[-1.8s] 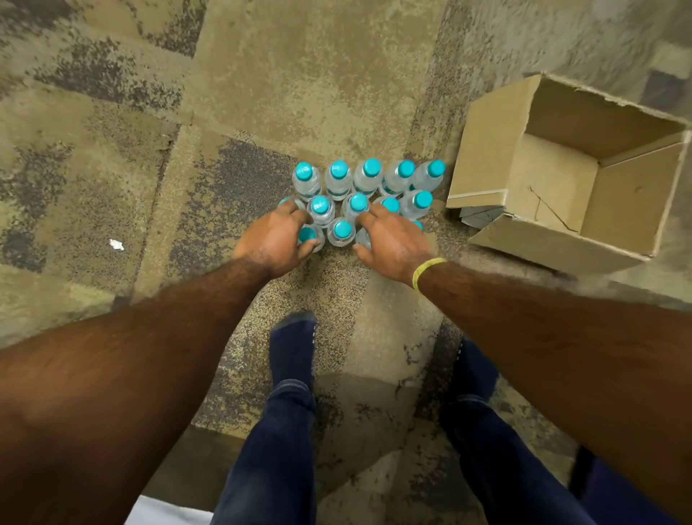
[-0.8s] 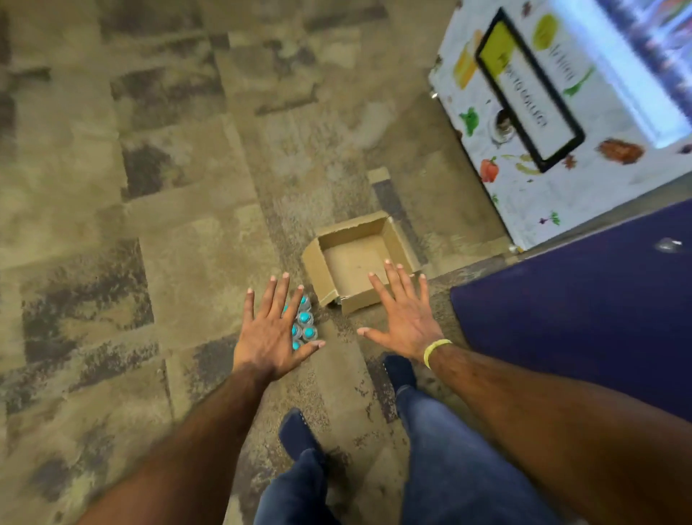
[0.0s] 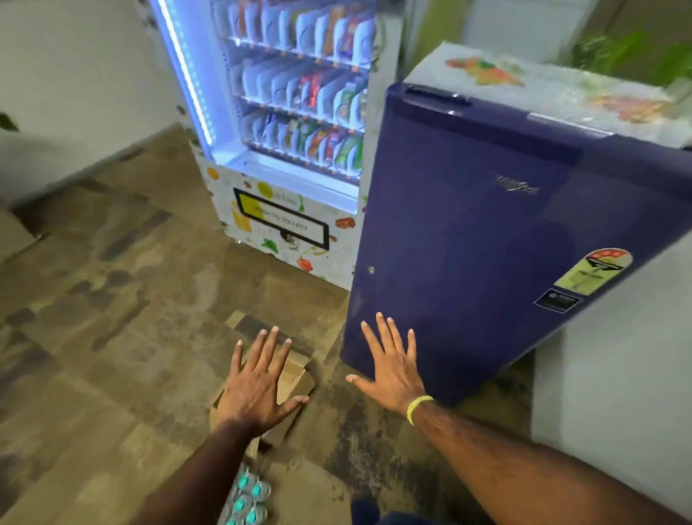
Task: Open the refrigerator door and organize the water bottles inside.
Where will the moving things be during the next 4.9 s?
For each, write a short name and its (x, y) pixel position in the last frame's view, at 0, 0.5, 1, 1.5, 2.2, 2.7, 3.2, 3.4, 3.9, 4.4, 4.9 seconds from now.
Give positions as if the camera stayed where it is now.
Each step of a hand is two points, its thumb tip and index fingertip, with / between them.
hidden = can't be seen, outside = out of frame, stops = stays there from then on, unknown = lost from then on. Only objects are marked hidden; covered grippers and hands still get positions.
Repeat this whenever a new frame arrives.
purple refrigerator door: (481, 244) (481, 244) (481, 244) (422, 258) (429, 320) (481, 373) (549, 435) (583, 444) (611, 438) (607, 429) (468, 387)
left hand: (310, 392)/(286, 343) (339, 297)/(322, 250) (322, 245)/(314, 200) (297, 253)/(292, 209) (333, 266)/(334, 222) (436, 322)/(447, 266) (519, 412)/(532, 339) (548, 433)/(566, 355) (586, 448)/(599, 365) (550, 393)/(558, 327) (487, 317)/(499, 260)
right hand: (352, 371)/(371, 318) (404, 250)/(433, 200) (406, 155)/(439, 98) (392, 141)/(439, 94) (399, 221)/(458, 189) (573, 408)/(643, 328) outside outside outside outside (601, 410)/outside

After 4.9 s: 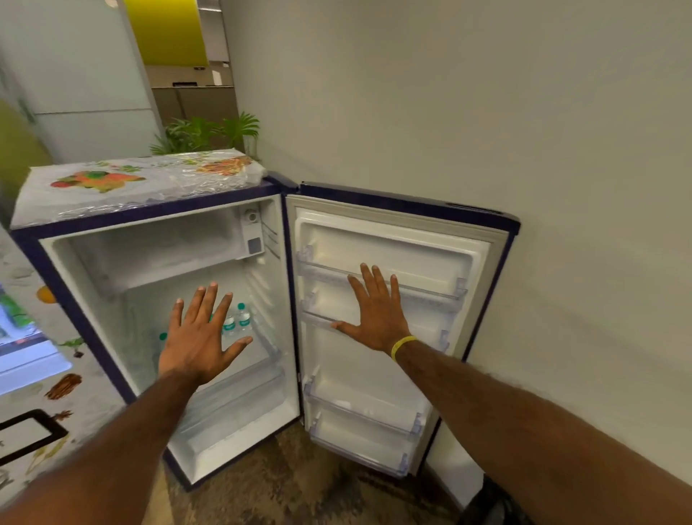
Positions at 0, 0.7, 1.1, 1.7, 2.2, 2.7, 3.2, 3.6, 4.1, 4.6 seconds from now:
teal-capped water bottle: (163, 344) (163, 344) (163, 344) (163, 344) (163, 344) (163, 344) (171, 347) (176, 354) (178, 377) (177, 383)
teal-capped water bottle: (184, 340) (184, 340) (184, 340) (184, 340) (184, 340) (184, 340) (184, 341) (189, 347) (192, 367) (195, 375)
left hand: (249, 333)/(226, 295) (179, 352)/(151, 328) (179, 339)/(148, 318) (194, 349)/(174, 332) (204, 360)/(183, 347) (182, 348)/(163, 341) (173, 336)/(166, 331) (174, 343)/(169, 335) (176, 364)/(170, 356) (176, 371)/(171, 362)
right hand: (333, 322)/(352, 276) (240, 346)/(248, 303) (226, 336)/(229, 303) (213, 355)/(222, 327) (210, 365)/(217, 337) (191, 352)/(198, 335) (175, 334)/(181, 326) (182, 340)/(186, 334) (183, 360)/(187, 354) (187, 369)/(189, 363)

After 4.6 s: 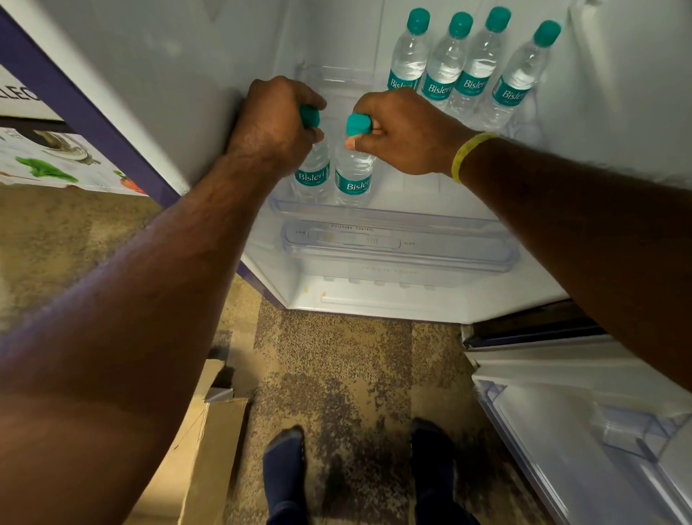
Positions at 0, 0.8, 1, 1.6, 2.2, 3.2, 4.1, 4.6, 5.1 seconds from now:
teal-capped water bottle: (311, 160) (306, 172) (307, 171) (316, 174) stops
teal-capped water bottle: (408, 58) (408, 58) (408, 58) (408, 58) (409, 67) (410, 112) (401, 174) stops
teal-capped water bottle: (444, 65) (444, 65) (444, 65) (444, 65) (444, 68) (446, 117) (448, 176) stops
left hand: (319, 128)/(317, 96) (306, 147)/(303, 108) (308, 149)/(305, 110) (312, 115)/(323, 56) (415, 61)/(421, 18) (424, 76)/(426, 58) (422, 153)/(423, 140) (419, 156)/(421, 139) (447, 116)/(438, 87)
right hand: (345, 139)/(354, 126) (349, 151)/(354, 131) (349, 152)/(353, 129) (404, 115)/(411, 85) (451, 53)/(463, 18) (446, 78)/(459, 66) (449, 145)/(454, 130) (446, 146)/(453, 132) (507, 71)/(514, 79)

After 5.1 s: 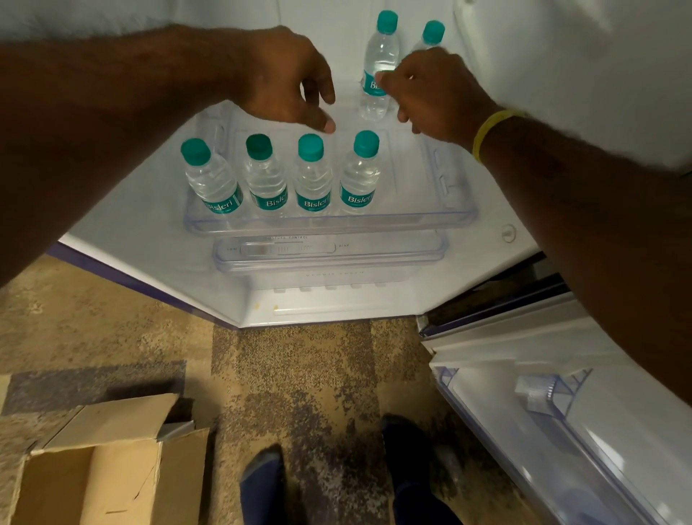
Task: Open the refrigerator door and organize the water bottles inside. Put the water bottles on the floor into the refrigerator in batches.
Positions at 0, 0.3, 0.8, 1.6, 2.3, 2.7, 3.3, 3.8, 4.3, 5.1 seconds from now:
teal-capped water bottle: (379, 63) (379, 63) (389, 68) (399, 110) (416, 180) (410, 179) (408, 174) stops
teal-capped water bottle: (428, 41) (428, 41) (423, 68) (433, 108) (458, 176) (457, 179) (466, 175) stops
left hand: (338, 120)/(331, 92) (370, 64)/(370, 0) (382, 61)/(392, 13) (411, 94)/(409, 71) (432, 163)/(428, 145) (429, 164)/(422, 145) (407, 116)/(401, 57) (384, 252)/(351, 160) (246, 515)/(173, 449) outside
right hand: (390, 72)/(403, 79) (429, 56)/(447, 9) (427, 49)/(430, 17) (426, 92)/(438, 70) (449, 150)/(451, 131) (458, 160)/(462, 140) (430, 139)/(460, 92) (377, 237)/(411, 158) (302, 445)/(306, 360) outside

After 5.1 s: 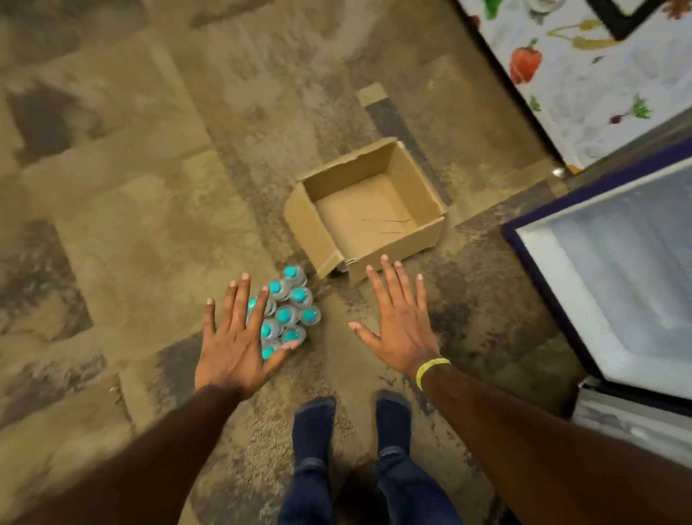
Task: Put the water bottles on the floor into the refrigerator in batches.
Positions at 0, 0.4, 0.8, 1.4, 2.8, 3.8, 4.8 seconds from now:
teal-capped water bottle: (309, 316) (309, 316) (309, 316) (317, 339) (398, 326) outside outside
teal-capped water bottle: (292, 337) (292, 337) (292, 337) (292, 337) (347, 311) outside outside
left hand: (292, 338)/(260, 290) (247, 375)/(209, 337) (278, 358)/(243, 324) (311, 359)/(281, 326) (358, 349)/(347, 318) outside outside
right hand: (353, 320)/(374, 266) (313, 342)/(319, 292) (306, 329)/(307, 306) (316, 313)/(321, 313) (410, 305)/(419, 310) outside outside

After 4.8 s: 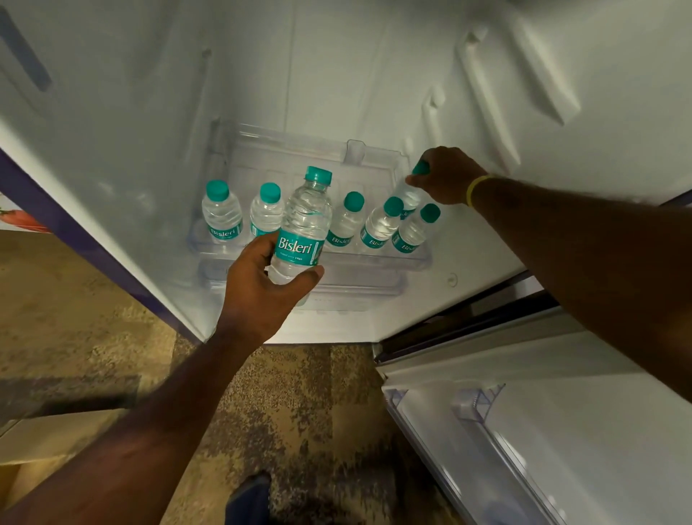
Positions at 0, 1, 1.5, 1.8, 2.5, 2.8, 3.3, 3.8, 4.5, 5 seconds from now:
teal-capped water bottle: (302, 231) (360, 147) (380, 138) (369, 190) (367, 193) (367, 193) (367, 193) hidden hidden hidden
left hand: (315, 268)/(296, 236) (372, 185)/(345, 156) (330, 206)/(297, 168) (296, 266)/(276, 234) (279, 297)/(255, 262) (256, 351)/(216, 308) outside outside outside outside
right hand: (406, 176)/(423, 173) (349, 82)/(381, 124) (371, 103)/(391, 98) (355, 176)/(369, 167) (346, 165)/(360, 142) (300, 241)/(306, 199) (214, 489)/(200, 428) outside outside outside

